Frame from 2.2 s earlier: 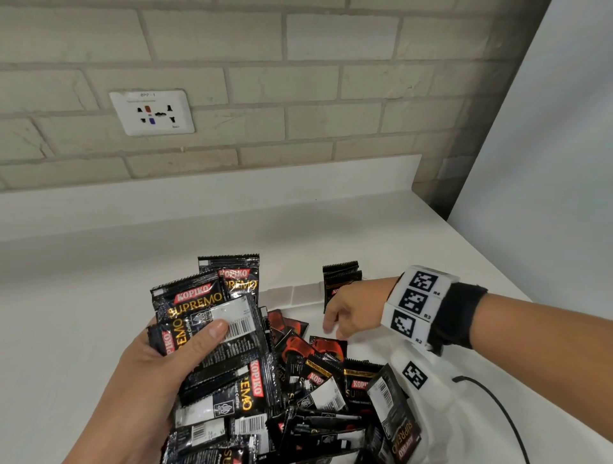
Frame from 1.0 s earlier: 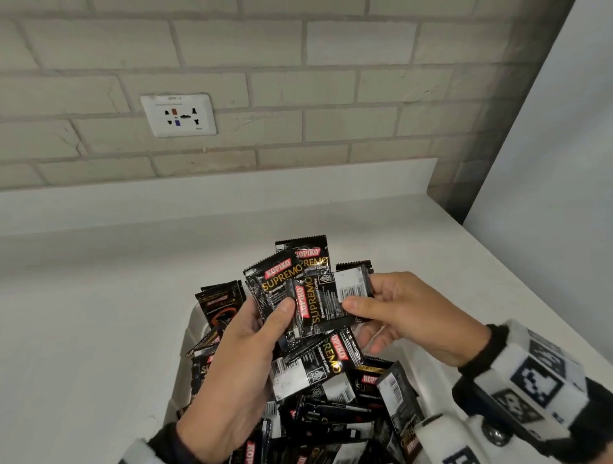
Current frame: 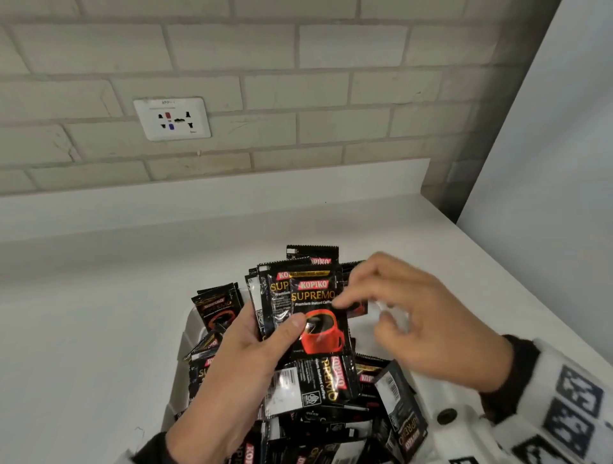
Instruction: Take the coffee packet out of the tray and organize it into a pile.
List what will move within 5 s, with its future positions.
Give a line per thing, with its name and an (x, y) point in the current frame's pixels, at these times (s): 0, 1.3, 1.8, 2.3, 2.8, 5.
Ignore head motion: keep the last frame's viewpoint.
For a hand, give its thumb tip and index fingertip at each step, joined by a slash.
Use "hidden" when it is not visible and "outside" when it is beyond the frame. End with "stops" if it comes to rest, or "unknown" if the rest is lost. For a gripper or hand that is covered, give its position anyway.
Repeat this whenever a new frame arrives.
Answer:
bunch of black coffee packets: (302, 333) (247, 315) (253, 316) (259, 323) (290, 328) (253, 344)
black Kopiko coffee packet: (319, 313) (355, 299) (356, 301) (355, 304) (357, 308) (357, 308)
black Kopiko coffee packet: (278, 301) (241, 288) (247, 295) (255, 300) (296, 304) (392, 272)
black Kopiko coffee packet: (308, 385) (254, 357) (259, 361) (266, 367) (286, 376) (263, 390)
left hand: (306, 318)/(306, 295) (258, 335)/(253, 290) (271, 327)/(260, 294) (272, 345)/(260, 295) (302, 326)/(296, 296) (232, 307)/(250, 310)
right hand: (374, 311)/(327, 301) (365, 278)/(367, 277) (360, 278)/(365, 276) (362, 283)/(368, 279) (313, 283)/(309, 255) (405, 254)/(399, 268)

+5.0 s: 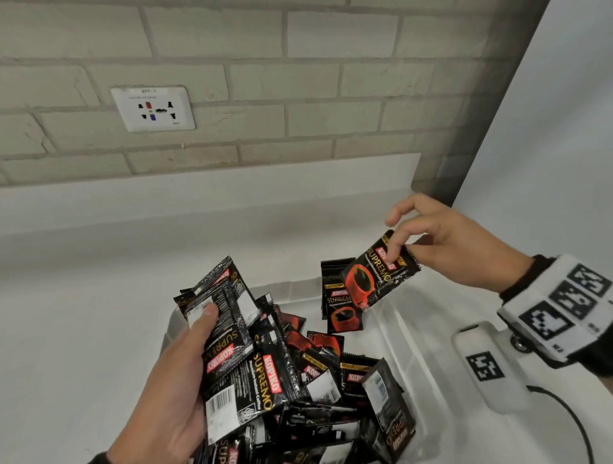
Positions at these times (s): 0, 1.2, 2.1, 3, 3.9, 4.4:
bunch of black coffee packets: (238, 346) (231, 354) (246, 344) (254, 292) (275, 331) (271, 302)
black Kopiko coffee packet: (380, 271) (344, 301) (346, 299) hidden hidden hidden
black Kopiko coffee packet: (247, 394) (236, 407) (255, 392) (301, 331) (296, 313) (276, 309)
left hand: (214, 308)/(234, 311) (202, 313)/(220, 311) (232, 302)/(250, 305) (226, 270)/(242, 263) (269, 287)/(285, 266) (281, 314)/(266, 271)
right hand: (395, 252)/(387, 267) (345, 287)/(343, 287) (346, 277)/(344, 261) (300, 327)/(308, 314) (342, 316)/(319, 322) (309, 333)/(324, 305)

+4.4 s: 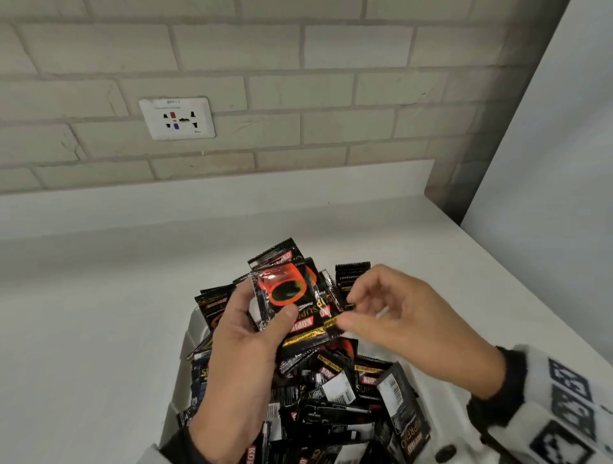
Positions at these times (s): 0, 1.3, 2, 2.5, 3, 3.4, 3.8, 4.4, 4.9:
bunch of black coffee packets: (290, 301) (283, 341) (293, 384) (283, 354) (270, 353) (275, 355) (276, 350) (298, 350) (270, 335)
black Kopiko coffee packet: (295, 308) (348, 331) (349, 349) (356, 264) (361, 306) (362, 309) (363, 311) (363, 311) hidden
black Kopiko coffee packet: hidden (313, 289) (301, 355) (273, 314) (259, 315) (262, 320) (270, 313) (321, 278) (369, 311)
black Kopiko coffee packet: hidden (280, 359) (289, 405) (268, 375) (253, 377) (255, 382) (261, 378) (284, 359) (255, 352)
left hand: (300, 313)/(285, 272) (291, 319)/(294, 288) (295, 299)/(326, 327) (277, 323)/(286, 306) (265, 328)/(276, 313) (270, 334)/(276, 310) (300, 333)/(286, 306) (331, 343)/(305, 295) (294, 335)/(273, 290)
right hand: (328, 331)/(342, 305) (361, 320)/(354, 303) (345, 316)/(319, 324) (353, 245)/(355, 229) (350, 293)/(349, 286) (353, 283)/(346, 272) (347, 271)/(347, 260) (335, 273)/(346, 265) (371, 302)/(374, 295)

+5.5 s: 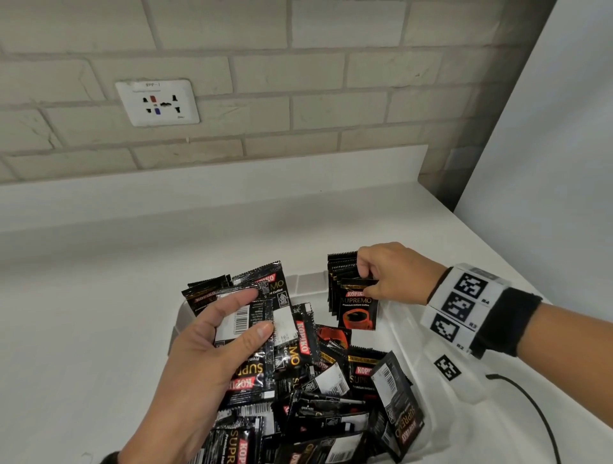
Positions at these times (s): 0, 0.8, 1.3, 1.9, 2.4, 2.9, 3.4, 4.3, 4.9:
bunch of black coffee packets: (261, 335) (275, 291) (265, 300) (277, 290) (275, 285) (257, 287) (244, 289) (276, 289) (281, 289)
black Kopiko coffee packet: (245, 352) (291, 313) (325, 304) (297, 305) (302, 307) (359, 240) (363, 307) hidden hidden
black Kopiko coffee packet: hidden (252, 283) (270, 314) hidden hidden (264, 306) (244, 309) (277, 315) (286, 312)
black Kopiko coffee packet: hidden (272, 255) (262, 262) (277, 266) (264, 258) (249, 256) (239, 258) (278, 265) (286, 270)
left hand: (275, 336)/(263, 284) (292, 297)/(254, 239) (261, 295)/(249, 264) (280, 298)/(309, 286) (281, 298)/(298, 281) (265, 291)/(257, 254) (245, 298)/(245, 268) (291, 302)/(277, 253) (280, 303)/(271, 258)
right hand: (359, 286)/(360, 272) (283, 340)/(303, 295) (320, 320)/(309, 307) (287, 327)/(274, 277) (311, 301)/(337, 286) (375, 267)/(377, 254) (366, 295)/(364, 291) (300, 312)/(314, 294) (296, 337)/(313, 327)

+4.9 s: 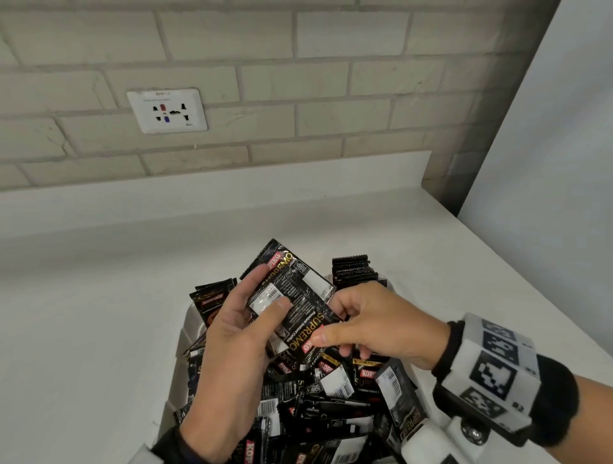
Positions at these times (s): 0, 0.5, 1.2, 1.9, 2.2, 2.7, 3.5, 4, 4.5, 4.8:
bunch of black coffee packets: (287, 292) (264, 294) (312, 301) (258, 282) (260, 286) (276, 292) hidden hidden hidden hidden
black Kopiko coffee packet: (292, 314) (336, 286) (337, 295) (378, 301) (369, 309) (365, 312) (370, 321) stops
black Kopiko coffee packet: (292, 273) (267, 278) (305, 282) (264, 277) (265, 281) (282, 289) (366, 269) (347, 306) (342, 315) (347, 297)
black Kopiko coffee packet: hidden hidden hidden (262, 316) (263, 323) (273, 324) (291, 305) (313, 299) (305, 294) (298, 304)
left hand: (287, 305)/(277, 261) (259, 299)/(252, 267) (318, 318)/(324, 303) (257, 291)/(254, 271) (256, 295)/(257, 273) (273, 303)/(275, 286) (291, 296)/(267, 248) (357, 315)/(344, 274) (300, 305)/(268, 248) (297, 308)/(277, 260)
right hand: (302, 339)/(319, 329) (351, 309)/(360, 293) (384, 252)/(354, 238) (377, 282)/(370, 272) (364, 289)/(360, 289) (354, 282)/(345, 258) (360, 276)/(367, 263) (326, 310)/(309, 283) (329, 325)/(320, 309) (339, 301)/(362, 306)

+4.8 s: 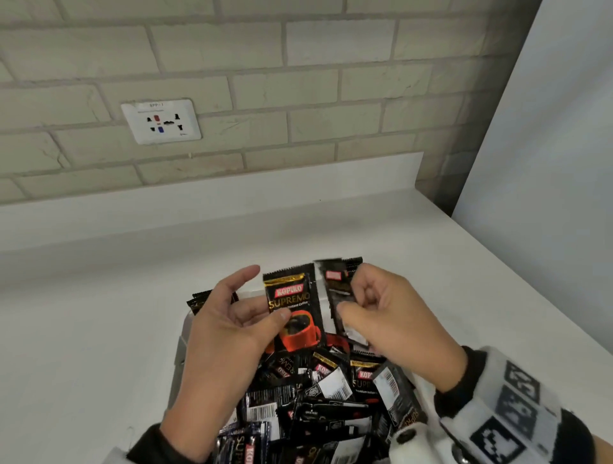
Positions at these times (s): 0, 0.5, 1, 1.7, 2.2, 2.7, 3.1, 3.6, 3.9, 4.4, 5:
black Kopiko coffee packet: (342, 299) (310, 314) (348, 309) (372, 309) (361, 302) (364, 307) (364, 310) (371, 325) stops
black Kopiko coffee packet: (293, 308) (308, 276) (336, 303) (365, 309) hidden hidden hidden hidden hidden hidden hidden
small handful of black coffee packets: hidden hidden hidden hidden hidden hidden hidden (398, 396) (397, 408) (400, 419) (392, 299)
left hand: (293, 312)/(271, 266) (306, 325)/(305, 288) (328, 300)/(332, 281) (354, 334)/(354, 321) (356, 354)/(359, 334) (351, 361)/(345, 361) (360, 337)/(355, 334) (356, 326)/(362, 311) (324, 316)/(340, 302) (294, 356)/(305, 307) (325, 331)/(321, 264)
right hand: (334, 304)/(355, 308) (311, 326)/(290, 324) (328, 293)/(301, 254) (365, 297)/(357, 291) (358, 295)/(356, 287) (361, 297)/(357, 291) (353, 306)/(350, 279) (390, 334)/(375, 307) (398, 429)/(339, 354) (389, 430)/(367, 396) (384, 315)/(384, 288)

